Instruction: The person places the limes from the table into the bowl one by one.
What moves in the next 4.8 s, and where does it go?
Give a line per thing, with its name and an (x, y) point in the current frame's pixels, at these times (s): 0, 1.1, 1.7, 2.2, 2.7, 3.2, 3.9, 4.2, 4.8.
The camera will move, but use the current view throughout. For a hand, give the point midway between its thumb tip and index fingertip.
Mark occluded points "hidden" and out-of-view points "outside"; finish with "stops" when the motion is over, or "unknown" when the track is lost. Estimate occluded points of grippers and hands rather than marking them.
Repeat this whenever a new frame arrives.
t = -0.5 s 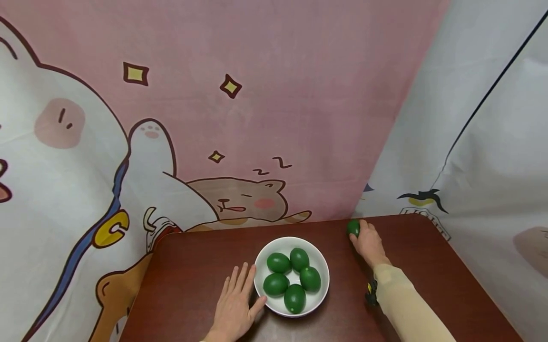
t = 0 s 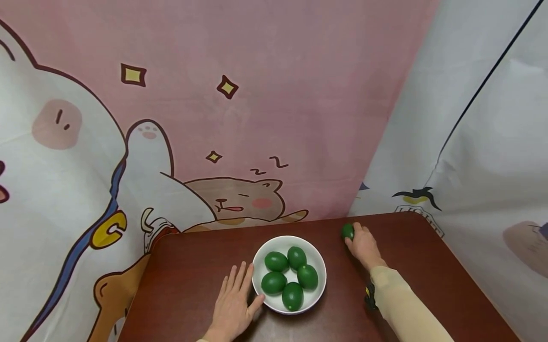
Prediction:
green lime: (348, 232) (348, 242) (348, 246) (348, 247) (348, 249) (347, 251) (347, 249) (347, 247) (345, 243)
right hand: (357, 233) (357, 244) (357, 248) (357, 249) (356, 251) (354, 252) (354, 248) (354, 246) (354, 242)

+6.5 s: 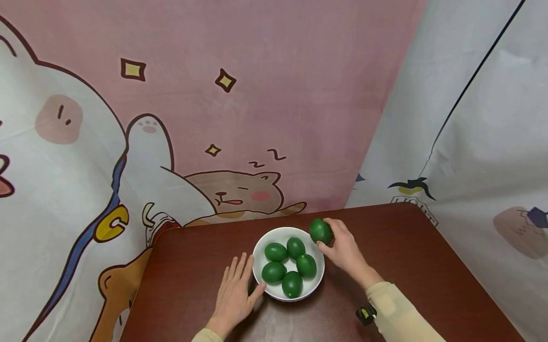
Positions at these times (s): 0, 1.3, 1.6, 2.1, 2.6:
green lime: (321, 232) (297, 246) (295, 249) (291, 254) (287, 259)
right hand: (327, 232) (303, 246) (298, 250) (294, 255) (291, 259)

